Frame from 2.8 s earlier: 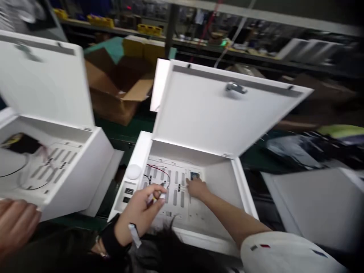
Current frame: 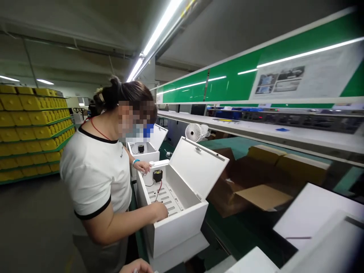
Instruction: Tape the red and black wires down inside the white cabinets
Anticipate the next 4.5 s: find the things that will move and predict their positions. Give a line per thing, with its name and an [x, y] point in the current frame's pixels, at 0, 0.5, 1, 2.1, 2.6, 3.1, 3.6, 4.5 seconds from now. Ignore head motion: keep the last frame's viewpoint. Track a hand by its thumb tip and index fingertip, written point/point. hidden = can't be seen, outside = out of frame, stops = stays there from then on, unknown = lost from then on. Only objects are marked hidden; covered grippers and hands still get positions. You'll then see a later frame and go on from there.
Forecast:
roll of tape with yellow core: hidden [115, 265] [115, 256] outside outside outside outside outside

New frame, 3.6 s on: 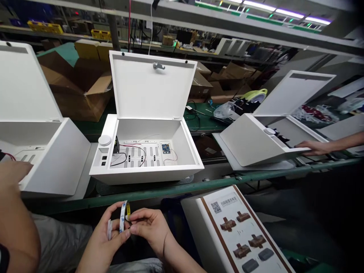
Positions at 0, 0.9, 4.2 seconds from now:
roll of tape with yellow core: [125, 216] [138, 210] hidden
left hand: [129, 225]/[122, 204] [148, 217]/[132, 198] unknown
right hand: [129, 233]/[130, 218] [142, 223]/[142, 216] [158, 147]/[161, 149]

